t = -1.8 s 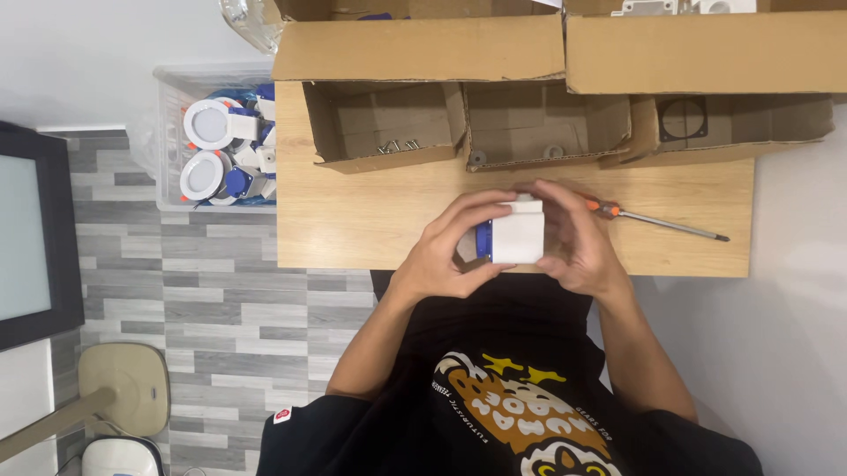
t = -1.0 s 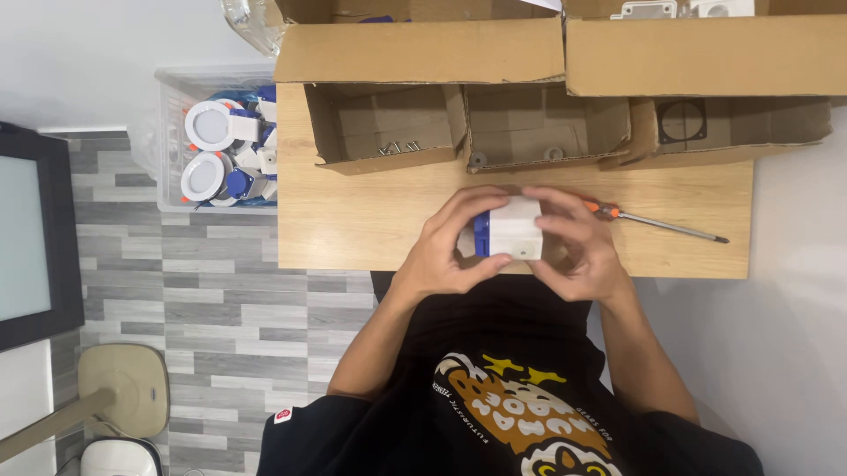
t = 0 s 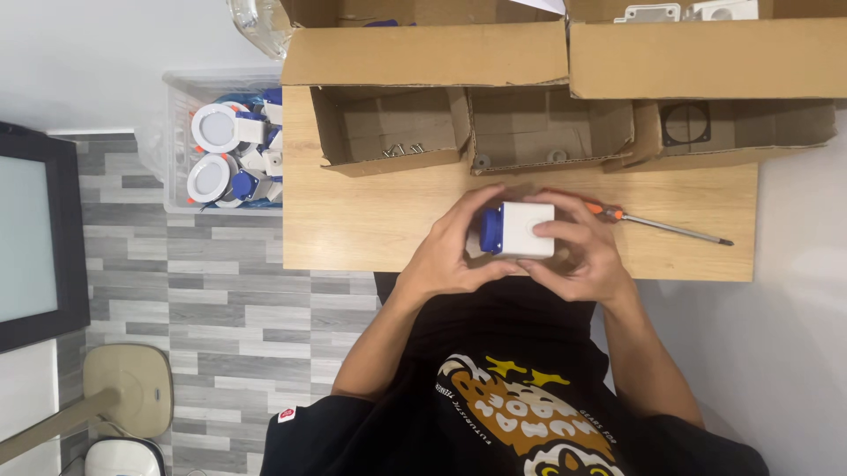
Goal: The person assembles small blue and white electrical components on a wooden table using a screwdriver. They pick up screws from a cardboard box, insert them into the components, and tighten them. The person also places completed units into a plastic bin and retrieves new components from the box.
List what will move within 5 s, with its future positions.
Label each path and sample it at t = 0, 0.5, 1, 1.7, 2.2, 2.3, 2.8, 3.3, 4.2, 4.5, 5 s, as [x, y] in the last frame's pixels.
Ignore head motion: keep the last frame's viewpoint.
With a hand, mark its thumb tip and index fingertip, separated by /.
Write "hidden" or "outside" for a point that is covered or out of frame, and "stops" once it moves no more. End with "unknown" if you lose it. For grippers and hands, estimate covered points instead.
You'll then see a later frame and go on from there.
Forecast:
left hand: [518, 270]/[501, 187] [520, 273]/[521, 225] [515, 271]/[513, 215] [520, 276]/[518, 216] [520, 264]/[513, 200] [524, 283]/[509, 194] [514, 268]/[514, 215] [522, 290]/[514, 196] [511, 258]/[520, 232] [517, 278]/[509, 203] [514, 272]/[514, 229]
right hand: [523, 261]/[534, 228] [557, 282]/[548, 193] [528, 263]/[539, 202] [538, 286]/[549, 223] [537, 267]/[550, 202] [539, 270]/[555, 208] [544, 274]/[554, 199] [529, 266]/[545, 211] [537, 260]/[539, 200] [525, 273]/[537, 219] [539, 260]/[539, 193]

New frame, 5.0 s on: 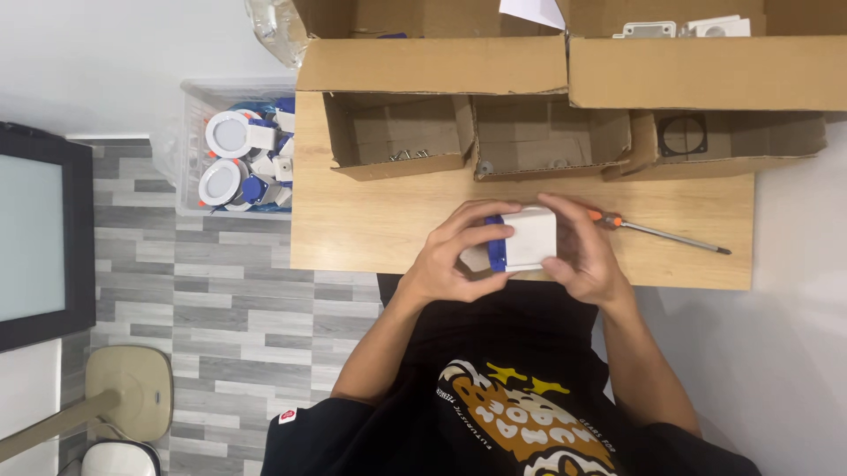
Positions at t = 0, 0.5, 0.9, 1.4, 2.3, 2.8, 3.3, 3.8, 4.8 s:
assembled white socket box with blue cap: [523, 241] [518, 250] [474, 260] [215, 197] [281, 178] [271, 179] hidden hidden hidden
left hand: [517, 272]/[517, 229] [514, 285]/[508, 228] [477, 290]/[464, 248] [196, 219]/[195, 187] [290, 185]/[277, 171] [276, 178]/[272, 167] [187, 154]/[169, 130] outside [478, 2]/outside
right hand: [541, 263]/[542, 198] [531, 270]/[544, 236] [527, 272]/[542, 229] [514, 259]/[518, 220] [499, 246]/[498, 220] [491, 249]/[491, 227] [484, 253]/[478, 237] [507, 260]/[505, 247] [515, 256]/[515, 246]

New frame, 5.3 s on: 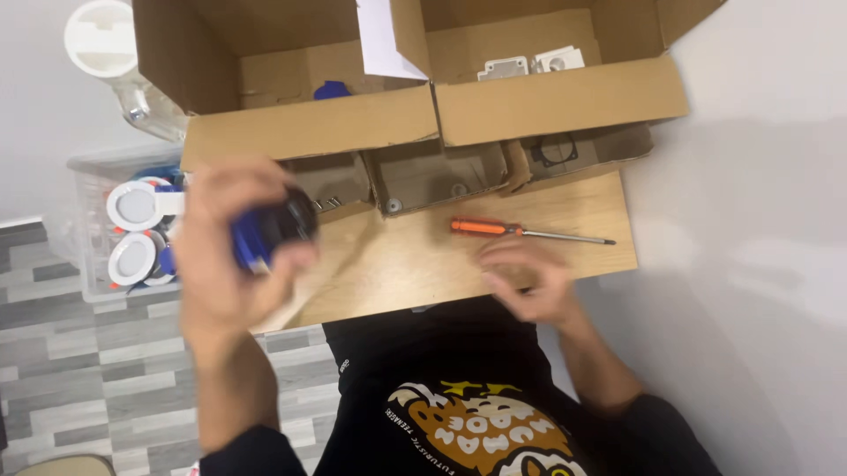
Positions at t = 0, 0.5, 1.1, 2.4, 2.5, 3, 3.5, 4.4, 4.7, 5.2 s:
blue and black socket insert: [273, 229] [427, 271] [432, 265] [438, 264] [439, 264] [430, 258] stops
black square gasket: [557, 148] hidden hidden [582, 163] [592, 171] [536, 264] [461, 283] [436, 262] stops
left hand: [314, 251]/[275, 191] [436, 296]/[426, 247] [452, 290]/[424, 255] [458, 289]/[430, 256] [459, 289]/[429, 256] [435, 294]/[403, 259] [428, 280]/[436, 286] [428, 270]/[431, 272] stops
right hand: [484, 273]/[479, 265] [566, 148]/[574, 155] [529, 141]/[551, 155] [572, 181]/[549, 162] [575, 195]/[555, 165] [539, 261]/[534, 249] [449, 280]/[445, 285] [454, 264]/[454, 268] [452, 266]/[451, 267] [448, 259]/[446, 262]

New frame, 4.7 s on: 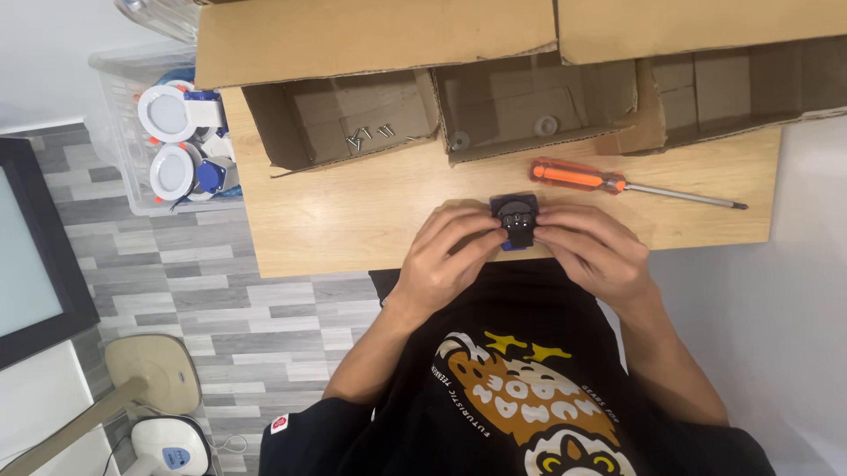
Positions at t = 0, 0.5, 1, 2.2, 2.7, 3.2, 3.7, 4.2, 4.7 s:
blue and black socket insert: [515, 221] [516, 220] [517, 221] [515, 226] [509, 227] [497, 232] [496, 236] [493, 236] [466, 236]
black square gasket: [515, 217] [516, 216] [517, 217] [514, 222] [508, 223] [497, 227] [496, 230] [495, 229] [466, 232]
white plastic socket housing: outside outside outside outside outside outside outside outside [590, 132]
left hand: [503, 232]/[509, 235] [506, 230]/[512, 232] [504, 232]/[506, 235] [515, 250]/[497, 214] [513, 254]/[493, 218] [508, 257]/[480, 216] [505, 260]/[483, 219] [503, 263]/[480, 218] [482, 263]/[454, 203]
right hand: [536, 227]/[535, 229] [533, 219]/[530, 222] [532, 230]/[531, 235] [533, 241]/[532, 243] [549, 242]/[549, 236] outside outside outside [589, 195]/[633, 71]

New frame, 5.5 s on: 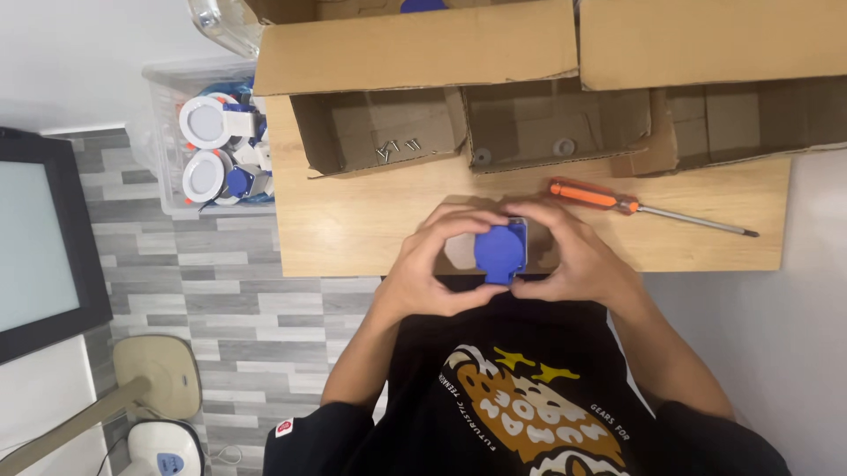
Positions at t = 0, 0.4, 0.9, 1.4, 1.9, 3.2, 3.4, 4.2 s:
white plastic socket housing: [517, 241] [510, 246] [507, 246] [505, 246] [502, 248] [502, 248] [502, 248] [507, 235]
small grey round plug: [482, 156] [482, 156] [482, 156] [482, 156] [482, 156] hidden hidden [578, 228]
left hand: [511, 288]/[493, 226] [514, 284]/[507, 228] [517, 283]/[513, 225] [516, 280]/[515, 232] [513, 274]/[508, 224] [478, 212]/[497, 210] [479, 210]/[498, 208] [506, 274]/[516, 249]
right hand: [513, 279]/[514, 205] [511, 280]/[512, 210] [512, 281]/[517, 206] [512, 281]/[518, 201] [525, 293]/[531, 197] [501, 162]/[502, 160] [501, 163]/[502, 158] [575, 244]/[586, 223]

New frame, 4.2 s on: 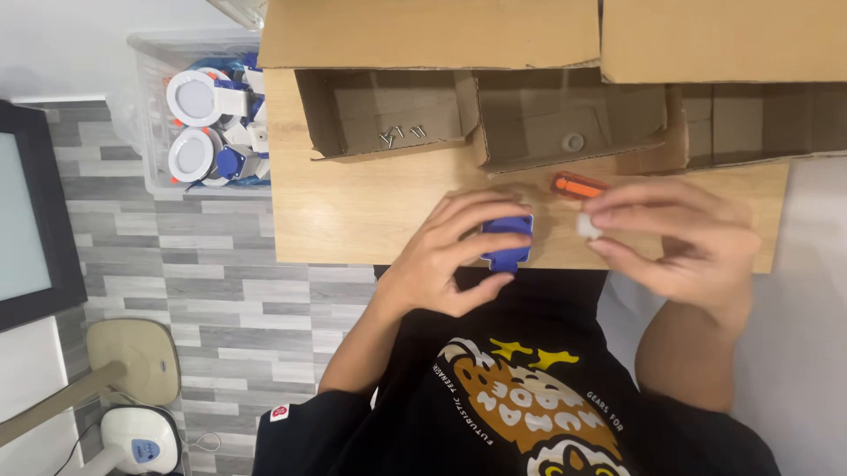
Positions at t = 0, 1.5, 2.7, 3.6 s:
blue and black socket insert: [508, 239] [510, 254] [516, 280] [516, 274]
white plastic socket housing: [511, 230] [516, 236] [524, 249] [520, 237]
small grey round plug: [589, 225] [544, 255] hidden hidden
left hand: [513, 268]/[524, 243] [531, 274]/[518, 241] [523, 289]/[518, 281] [511, 292]/[523, 279]
right hand: [583, 241]/[597, 221] [544, 262]/[548, 250] [572, 275]/[562, 263] [566, 242]/[544, 265]

